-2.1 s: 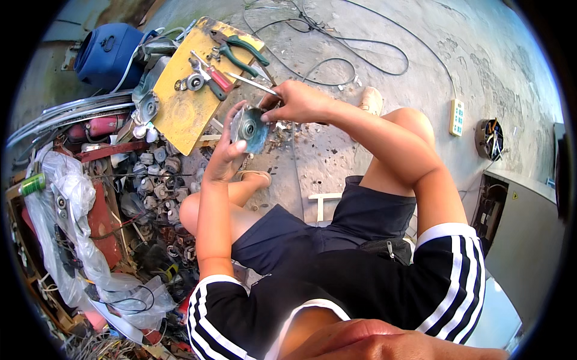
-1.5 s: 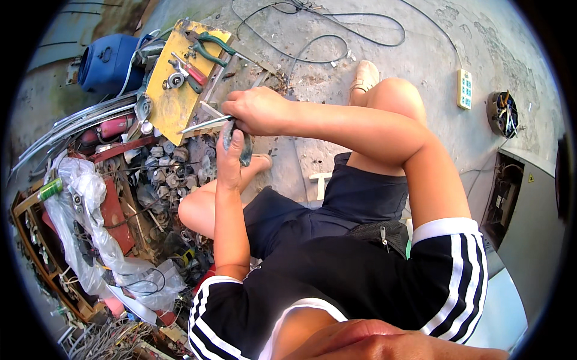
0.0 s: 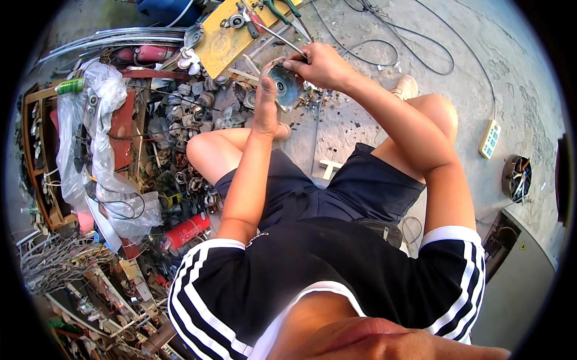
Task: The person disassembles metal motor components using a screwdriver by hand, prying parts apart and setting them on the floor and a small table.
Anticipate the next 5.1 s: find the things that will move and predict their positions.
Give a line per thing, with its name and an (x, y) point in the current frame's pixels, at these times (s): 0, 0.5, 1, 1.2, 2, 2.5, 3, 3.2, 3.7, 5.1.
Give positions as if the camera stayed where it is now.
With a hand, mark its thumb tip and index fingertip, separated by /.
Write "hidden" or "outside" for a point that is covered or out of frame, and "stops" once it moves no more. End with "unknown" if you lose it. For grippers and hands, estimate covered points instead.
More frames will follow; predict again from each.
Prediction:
black-handled screwdriver: (301, 52) (313, 46) (312, 86) (291, 73) (282, 82) (282, 80) (281, 85) (281, 89) (277, 93) (272, 25)
square metal motor end cover: (282, 85) (272, 97) (258, 85) (239, 82) (225, 75) (227, 73) (228, 73) (228, 74) (231, 72) (233, 40)
left hand: (267, 79)/(282, 59) (239, 85)/(276, 79) (225, 77)/(259, 69) (205, 82)/(238, 61) (185, 77)/(215, 53) (186, 76)/(216, 51) (190, 75)/(218, 53) (189, 77)/(220, 53) (196, 74)/(229, 54) (203, 31)/(239, 16)
right hand: (288, 66)/(289, 64) (290, 58)/(309, 64) (304, 72)/(302, 76) (302, 82)/(292, 67) (302, 91)/(284, 74) (303, 89)/(284, 73) (298, 91)/(287, 78) (294, 89)/(280, 85) (283, 95)/(271, 88) (275, 34)/(278, 22)

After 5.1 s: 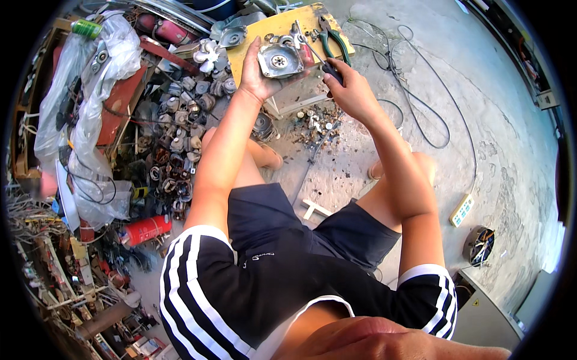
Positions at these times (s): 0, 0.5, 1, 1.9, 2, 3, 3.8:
black-handled screwdriver: (325, 66) (344, 63) (340, 65) (355, 54) (355, 54) (343, 58) (344, 67)
square metal motor end cover: (279, 61) (297, 39) (290, 37) (293, 33) (293, 33) (290, 40) (294, 53)
left hand: (254, 37)/(296, 40) (275, 18)/(310, 25) (267, 16)/(296, 21) (270, 13)/(294, 20) (269, 13)/(294, 20) (268, 19)/(298, 21) (277, 28)/(308, 38)
right hand: (327, 76)/(330, 64) (347, 70)/(349, 59) (349, 73)/(347, 61) (360, 62)/(363, 53) (360, 61)/(363, 52) (358, 60)/(351, 56) (358, 68)/(350, 66)

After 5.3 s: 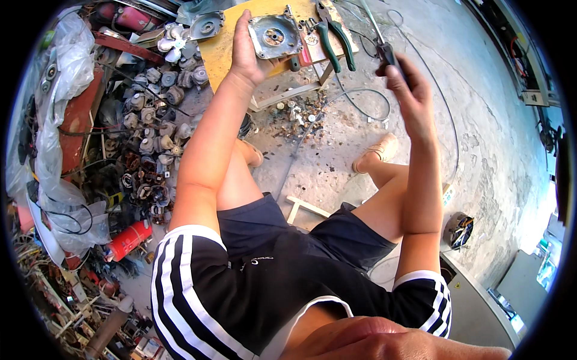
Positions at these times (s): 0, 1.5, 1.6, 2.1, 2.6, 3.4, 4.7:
black-handled screwdriver: (382, 45) (355, 42) (343, 36) (339, 19) (322, 63) (329, 64) (323, 70)
square metal motor end cover: (274, 37) (316, 75) (304, 74) (263, 53) (249, 40) (254, 41) (257, 45)
left hand: (248, 12)/(283, 13) (299, 37)/(328, 51) (287, 38)/(318, 51) (234, 29)/(275, 31) (215, 20)/(254, 15) (227, 14)/(268, 11) (241, 20)/(266, 21)
right hand: (384, 70)/(380, 52) (336, 49)/(338, 40) (330, 45)/(333, 37) (331, 30)/(337, 20) (334, 75)/(326, 53) (344, 77)/(332, 57) (345, 84)/(326, 68)

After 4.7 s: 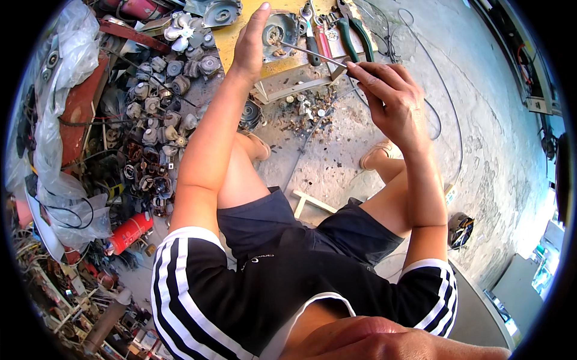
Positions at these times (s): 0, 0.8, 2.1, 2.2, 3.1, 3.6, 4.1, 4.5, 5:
black-handled screwdriver: (348, 67) (352, 71) (354, 72) (354, 72) (388, 98) (378, 133) (385, 108) (391, 111) (408, 113)
square metal motor end cover: (278, 36) (287, 32) (285, 41) (282, 42) (315, 58) (345, 106) (336, 100) stops
left hand: (264, 9)/(288, 12) (272, 15)/(292, 10) (265, 5)/(307, 17) (262, 8)/(301, 18) (304, 25)/(338, 39) (346, 128)/(359, 92) (340, 122)/(350, 86) (346, 121)/(355, 85) (341, 125)/(351, 85)
right hand: (368, 83)/(352, 66) (369, 85)/(358, 65) (369, 87)/(359, 68) (371, 87)/(359, 69) (402, 115)/(393, 96) (382, 135)/(382, 124) (398, 113)/(398, 109) (407, 116)/(407, 114) (399, 111)/(406, 107)

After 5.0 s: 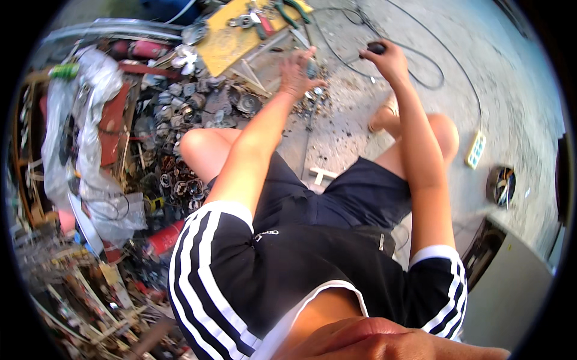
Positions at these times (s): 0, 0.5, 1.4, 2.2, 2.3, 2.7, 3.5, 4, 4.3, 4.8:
black-handled screwdriver: (370, 50) (370, 57) (366, 55) (354, 52) (349, 51) (348, 50) (341, 57) (387, 64) (382, 54) (368, 36)
square metal motor end cover: (308, 67) (285, 82) (206, 30) hidden hidden hidden (178, 98) (265, 150) (261, 125) (246, 130)
square metal motor end cover: (195, 33) (195, 33) (195, 33) hidden hidden hidden (174, 107) hidden hidden hidden
left hand: (323, 88)/(311, 49) (287, 67)/(284, 63) (204, 34)/(197, 37) (203, 47)/(204, 50) (200, 50)/(201, 53) (212, 50)/(211, 52) (171, 95)/(175, 95) (261, 142)/(264, 146) (262, 128)/(263, 138) (277, 140)/(266, 134)
right hand: (358, 51)/(367, 48) (366, 51)/(377, 49) (364, 49)/(375, 47) (348, 47)/(359, 43) (342, 47)/(353, 43) (341, 46)/(352, 40) (337, 53)/(348, 48) (384, 53)/(392, 50) (385, 42)/(392, 40) (367, 23)/(377, 19)

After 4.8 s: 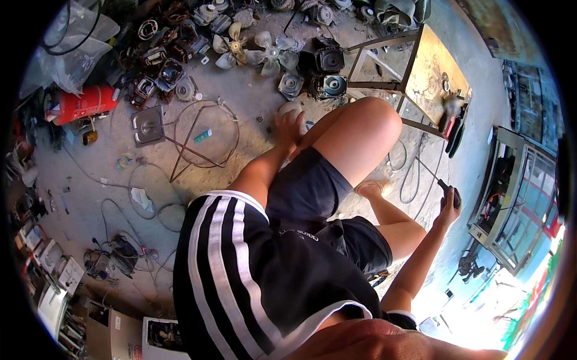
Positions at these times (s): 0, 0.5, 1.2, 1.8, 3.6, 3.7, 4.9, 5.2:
black-handled screwdriver: (442, 184) (476, 202) (416, 261) (388, 258) hidden hidden hidden hidden
round gray metal motor part: (185, 88) (185, 88) (185, 88) (185, 88) (188, 91) (187, 90) (138, 69) (132, 40)
left hand: (301, 123)/(301, 108) (332, 80)/(318, 62) (294, 101)/(292, 99) (278, 116)/(278, 103) (196, 85)/(178, 94) (197, 84)/(178, 92) (125, 54)/(144, 69) (137, 34)/(119, 45)
right hand: (452, 187)/(454, 188) (485, 211)/(484, 209) (425, 261)/(421, 265) (396, 255)/(393, 253) (406, 251)/(400, 250) (406, 251)/(401, 251) (402, 240)/(397, 238) (398, 245)/(393, 243)

